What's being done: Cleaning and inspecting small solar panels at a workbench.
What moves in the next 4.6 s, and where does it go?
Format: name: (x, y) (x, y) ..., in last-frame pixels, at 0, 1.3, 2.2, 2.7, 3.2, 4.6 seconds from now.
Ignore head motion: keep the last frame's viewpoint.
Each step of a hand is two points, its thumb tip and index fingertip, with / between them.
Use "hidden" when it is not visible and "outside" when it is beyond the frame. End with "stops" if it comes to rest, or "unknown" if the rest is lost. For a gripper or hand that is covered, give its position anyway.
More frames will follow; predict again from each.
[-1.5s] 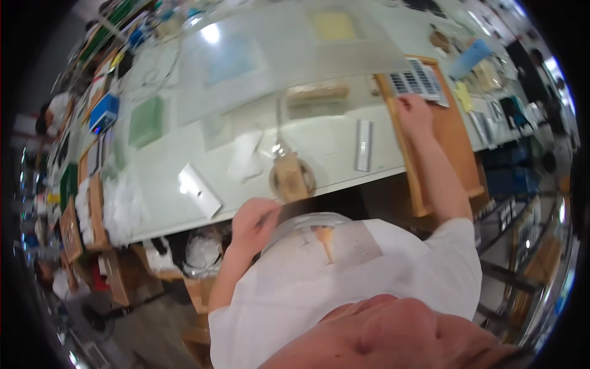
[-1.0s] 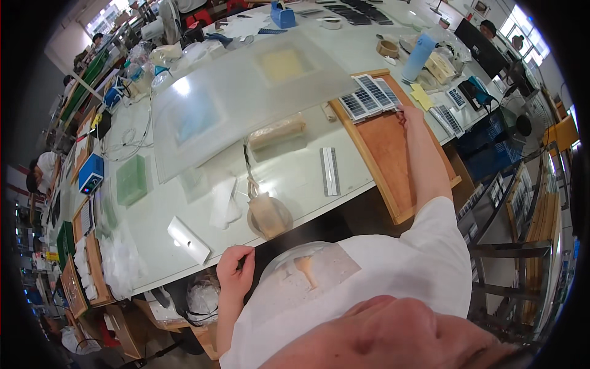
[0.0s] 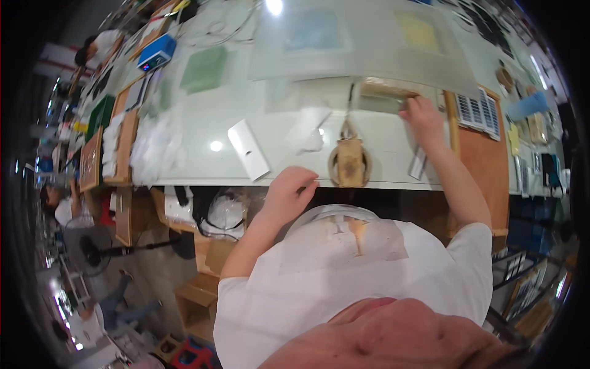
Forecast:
clear rectangular cover sheet: (392, 90) (349, 163) (350, 164) (350, 164) (350, 164) hidden
translucent film strip: hidden (315, 155) (348, 163) (347, 163) (348, 163) hidden
solar cell strip with blue front and gray back: (418, 163) (418, 163) (418, 163) (418, 163) (417, 156) (349, 161)
left hand: (314, 185)/(313, 179) (306, 157)/(310, 155) (340, 150)/(332, 152) (340, 148)/(331, 151) (345, 183)/(337, 172) (339, 197)/(339, 191)
right hand: (407, 116)/(410, 104) (349, 174)/(350, 163) (359, 181)/(366, 172) (357, 181)/(364, 172) (409, 152)/(420, 134) (348, 133)/(349, 130)

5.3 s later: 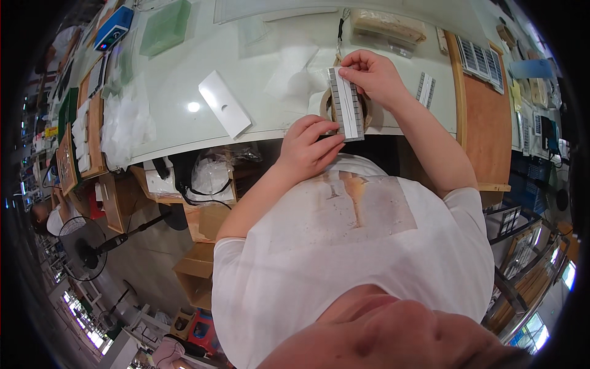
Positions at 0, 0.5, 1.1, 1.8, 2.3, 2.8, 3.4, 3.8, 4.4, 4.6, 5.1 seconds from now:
solar cell strip with blue front and gray back: (347, 104) (346, 104) (346, 105) (346, 105) (346, 105) hidden hidden hidden (339, 118) stops
white backing sheet with a hole: (224, 104) (224, 104) (224, 104) (224, 101) (232, 105) (348, 102) (346, 102) (348, 104) hidden hidden hidden
right hand: (341, 72)/(342, 69) (361, 71)/(352, 67) (362, 73)/(353, 69) (381, 75)/(374, 70) (365, 97)/(354, 93) (359, 132)/(358, 108) (359, 133)/(365, 117) (367, 141)/(360, 130) (384, 124)/(383, 108) (384, 125)/(381, 109) (384, 116)/(379, 122)

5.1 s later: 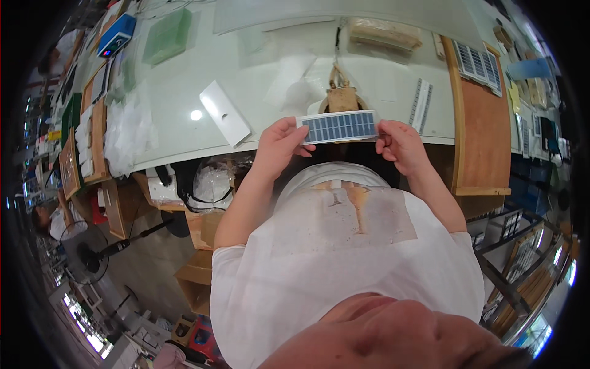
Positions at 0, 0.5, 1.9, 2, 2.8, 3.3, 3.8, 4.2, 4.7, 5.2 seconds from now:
solar cell strip with blue front and gray back: (337, 126) (339, 127) (340, 128) (338, 128) (339, 131) (344, 128) (478, 97) (495, 73) stops
translucent film strip: hidden hidden hidden hidden hidden hidden (295, 98) (287, 96) (271, 115) (282, 124)
left hand: (303, 128)/(305, 122) (305, 128)/(306, 115) (305, 136)/(308, 125) (303, 136)/(305, 124) (304, 138)/(304, 126) (311, 133)/(309, 124) (289, 109)/(280, 83) (283, 94)/(279, 88) (262, 109)/(259, 93) (268, 110)/(265, 98)
right hand: (383, 123)/(377, 129) (378, 127)/(374, 131) (383, 126)/(384, 116) (380, 127)/(380, 113) (377, 130)/(379, 114) (377, 122)/(380, 115) (498, 119)/(498, 116) (501, 96)/(505, 100) (391, 64)/(398, 50) (416, 44)/(417, 40)

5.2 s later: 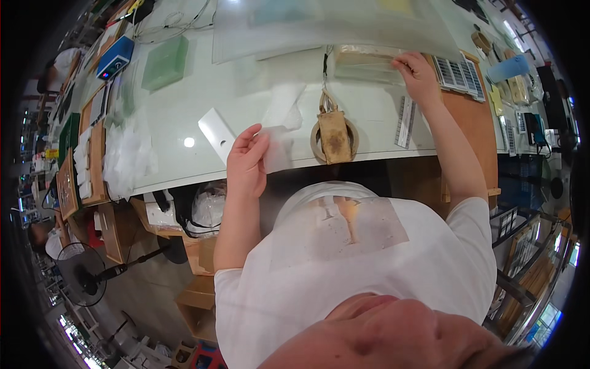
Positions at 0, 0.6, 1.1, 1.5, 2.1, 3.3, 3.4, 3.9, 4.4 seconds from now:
clear rectangular cover sheet: (371, 57) (368, 75) (334, 137) (333, 133) stops
translucent film strip: (276, 149) (282, 145) (309, 149) (341, 166) (334, 166) (318, 167) stops
left hand: (262, 137)/(259, 126) (270, 145)/(269, 137) (304, 150)/(297, 128) (327, 152)/(314, 127) (327, 170)/(316, 148) (305, 170)/(312, 170) (306, 171)/(314, 170) (310, 175)/(317, 172) (308, 177)/(309, 179)
right hand: (395, 64)/(397, 61) (386, 76)/(385, 74) (352, 158)/(359, 143) (347, 163)/(344, 157) (344, 168)/(352, 153) (332, 165)/(330, 142) (328, 166)/(327, 145) (326, 168)/(327, 150) (325, 175)/(325, 160)

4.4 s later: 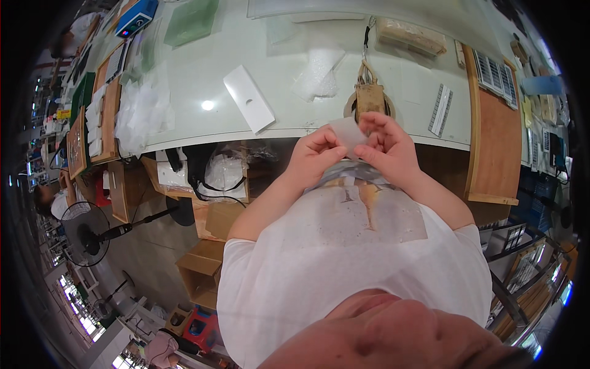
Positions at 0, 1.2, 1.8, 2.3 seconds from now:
translucent film strip: (348, 137) (349, 149) (347, 147) (350, 159)
right hand: (358, 147)/(359, 131) (355, 154)/(354, 146) (353, 155)/(354, 148) (351, 162)/(352, 146)

